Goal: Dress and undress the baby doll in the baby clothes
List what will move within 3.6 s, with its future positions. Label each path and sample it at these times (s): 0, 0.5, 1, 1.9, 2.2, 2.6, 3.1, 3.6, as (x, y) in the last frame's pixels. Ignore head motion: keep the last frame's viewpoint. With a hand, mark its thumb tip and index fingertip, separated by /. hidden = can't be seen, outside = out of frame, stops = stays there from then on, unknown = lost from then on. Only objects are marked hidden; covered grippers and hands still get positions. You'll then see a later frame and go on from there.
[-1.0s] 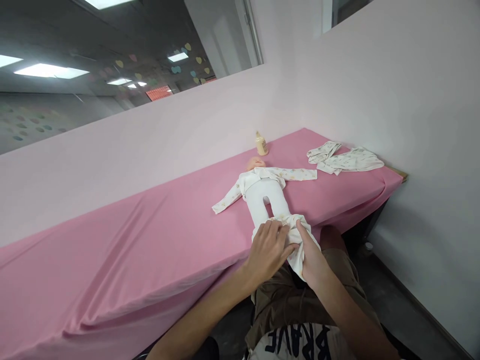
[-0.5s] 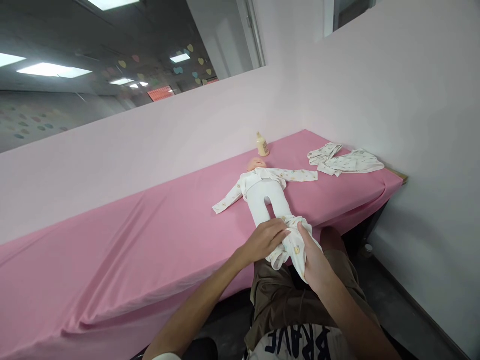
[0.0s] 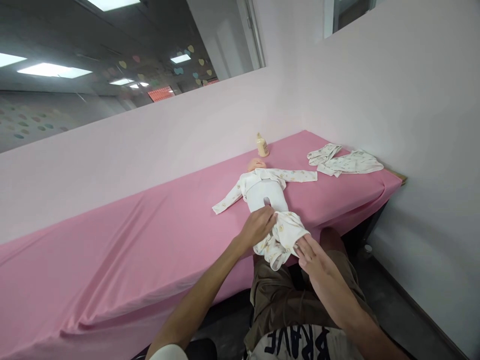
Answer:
left hand: (277, 217)/(273, 225) (276, 221)/(278, 222) (282, 243)/(285, 240) (281, 245)/(281, 246) (283, 245)/(282, 244) (277, 239)/(277, 228) (264, 239)/(261, 222) (258, 236)/(254, 236)
right hand: (299, 258)/(298, 232) (294, 254)/(283, 244) (296, 256)/(284, 250) (295, 248)/(301, 238) (290, 244)/(288, 241) (299, 234)/(297, 236) (304, 215)/(298, 213) (293, 230)/(293, 226)

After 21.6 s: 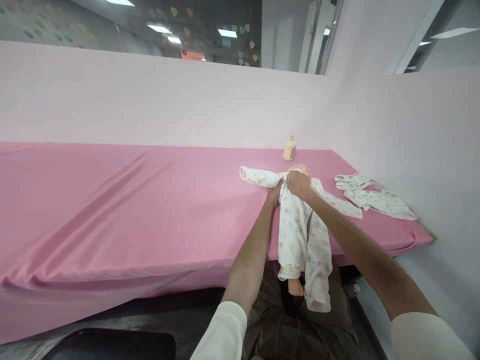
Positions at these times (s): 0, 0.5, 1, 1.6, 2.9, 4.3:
white patterned baby pants: (303, 235) (309, 241) (325, 251) stops
white patterned baby shirt: (296, 181) (299, 183) (303, 186) (302, 196) (298, 196) (305, 196)
left hand: (284, 177)/(285, 176) (286, 178)/(289, 185) (288, 184)/(286, 189) (279, 213)/(277, 213) unknown
right hand: (293, 179)/(290, 180) (296, 196)/(292, 192) (322, 191)/(318, 195) (324, 216)/(323, 219) (324, 223)/(321, 223) (308, 215)/(303, 221)

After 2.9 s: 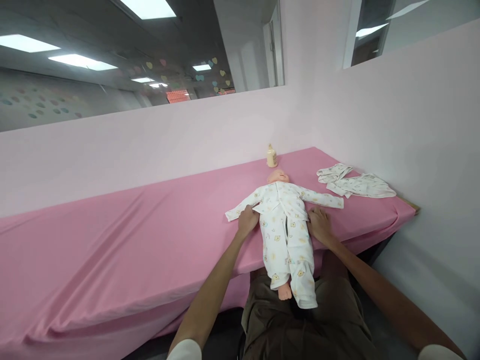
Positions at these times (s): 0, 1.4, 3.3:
right hand: (310, 220)/(308, 221) (286, 217)/(284, 224) unknown

